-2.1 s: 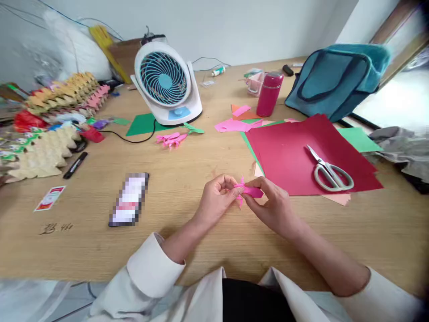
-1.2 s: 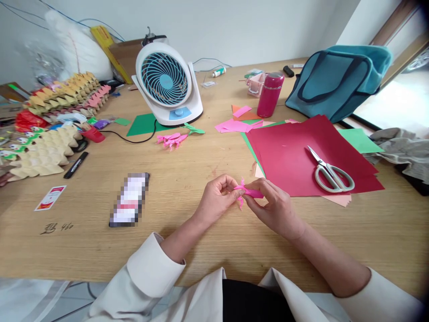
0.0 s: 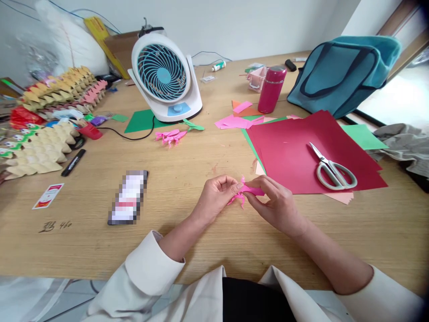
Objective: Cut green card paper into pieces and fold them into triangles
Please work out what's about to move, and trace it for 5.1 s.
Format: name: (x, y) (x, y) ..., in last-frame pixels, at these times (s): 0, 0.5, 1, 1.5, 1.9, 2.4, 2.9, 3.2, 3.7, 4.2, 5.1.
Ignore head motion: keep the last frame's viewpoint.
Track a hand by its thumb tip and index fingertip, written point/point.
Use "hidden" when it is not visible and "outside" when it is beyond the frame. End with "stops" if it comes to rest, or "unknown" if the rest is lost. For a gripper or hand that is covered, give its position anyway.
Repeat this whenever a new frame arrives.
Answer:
pink folded paper piece with wide tail: (250, 190) (254, 185) (260, 180) (256, 183) (256, 186) stops
small pink folded paper piece: (239, 199) (239, 199) (237, 192) (232, 182) (233, 182) (235, 185) stops
left hand: (246, 184)/(239, 192) (239, 178)/(237, 186) (240, 196)/(240, 191) (238, 186)/(236, 181) (239, 188)/(237, 181) (240, 189)/(238, 183) (239, 189)/(239, 183) (239, 188)/(240, 183) (240, 189)/(243, 185) stops
right hand: (249, 192)/(247, 192) (252, 187)/(251, 184) (257, 183)/(257, 178) (254, 187)/(253, 183) (253, 189)/(251, 185) (252, 189)/(250, 187) stops

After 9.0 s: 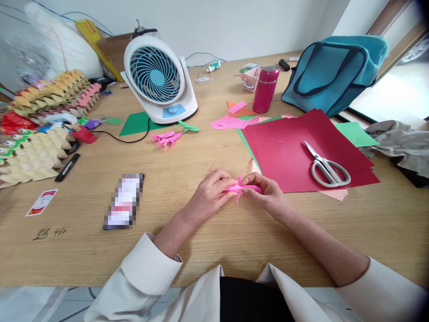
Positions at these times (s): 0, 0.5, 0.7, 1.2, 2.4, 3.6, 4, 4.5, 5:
pink folded paper piece with wide tail: (248, 188) (244, 188) (241, 189) (238, 192) (242, 187) (188, 137) stops
small pink folded paper piece: (232, 188) (228, 186) (228, 187) (225, 187) (227, 183) (180, 134) stops
left hand: (236, 192)/(240, 185) (233, 189)/(233, 183) (231, 190)/(232, 185) (222, 177)/(225, 174) (200, 173)/(205, 173) (203, 180)/(209, 182) (206, 180)/(212, 185) (211, 182)/(214, 188) (214, 185)/(216, 189)
right hand: (242, 188)/(242, 188) (249, 180)/(246, 179) (248, 181)/(247, 178) (246, 188)/(243, 185) (240, 190)/(238, 185) (187, 137)/(190, 135) (192, 138)/(194, 135) unknown

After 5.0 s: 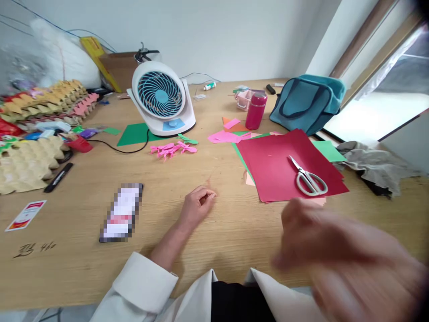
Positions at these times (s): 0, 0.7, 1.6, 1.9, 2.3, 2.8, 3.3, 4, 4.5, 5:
white-handled scissors: (305, 176) (304, 173) (304, 169) (304, 168) (303, 168) (300, 169) (300, 170) (306, 167) (299, 171) (301, 173)
flat pink paper scraps: (224, 138) (224, 138) (225, 133) (222, 132) (217, 129) stops
small green paper rectangle: hidden hidden (243, 131) (243, 131) (243, 131) (244, 134) (244, 130) (231, 129) stops
left hand: (214, 194)/(216, 198) (216, 195)/(219, 198) (233, 144)/(228, 138) (231, 140)/(228, 136) (237, 136)/(237, 134) (241, 139)/(237, 134) (241, 135)/(237, 133) (250, 144)/(242, 139) (250, 135)/(247, 136) (245, 139)/(242, 140)
right hand: (285, 235)/(267, 212) (304, 177)/(305, 173) (305, 175)/(305, 171) (305, 174)/(305, 171) (305, 174)/(305, 171) (302, 175)/(302, 172) (302, 176)/(301, 173) (307, 174)/(307, 170) (301, 178)/(299, 173) (303, 179)/(301, 173)

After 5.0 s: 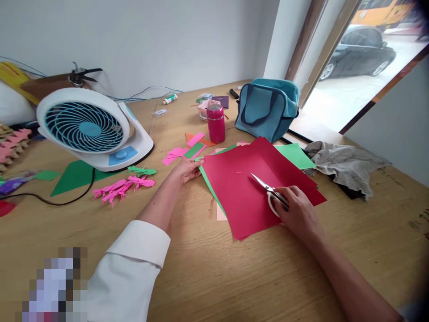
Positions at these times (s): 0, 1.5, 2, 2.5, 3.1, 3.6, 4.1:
white-handled scissors: (273, 192) (272, 194) (272, 193) (306, 175) (269, 193) (272, 193) (274, 194)
large light green card sheet: (210, 185) hidden hidden (257, 187) (241, 192) stops
right hand: (276, 199)/(273, 193) (275, 199)/(272, 193) (275, 200)/(272, 193) (303, 190)/(306, 180) (275, 200)/(271, 192) stops

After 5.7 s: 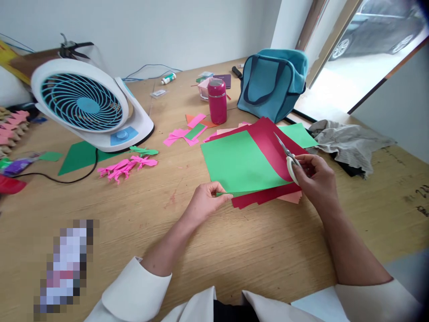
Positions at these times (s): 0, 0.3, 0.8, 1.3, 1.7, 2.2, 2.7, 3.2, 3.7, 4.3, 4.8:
white-handled scissors: (292, 157) (289, 160) (286, 165) (287, 166) (284, 169) (279, 166) stops
large light green card sheet: (240, 164) (243, 173) (241, 172) (241, 172) (241, 172) (241, 172) (239, 171) (235, 171) (234, 171) (234, 171) (241, 171)
left hand: (232, 196)/(223, 200) (224, 191)/(228, 199) (243, 215)/(243, 192) (245, 218)/(241, 192) (244, 215)/(241, 194) (245, 214)/(239, 193) (245, 214)/(240, 191) (242, 203)/(238, 189) (220, 162)/(224, 166) (224, 166)/(220, 171) (224, 162)/(220, 163)
right hand: (291, 165)/(294, 159) (288, 167)/(291, 162) (285, 168)/(287, 164) (287, 168)/(287, 164) (285, 172)/(284, 167) (255, 155)/(257, 149) (252, 144)/(255, 143) (249, 147)/(249, 146) (250, 165)/(241, 159) (250, 166)/(241, 157) (280, 165)/(282, 162)

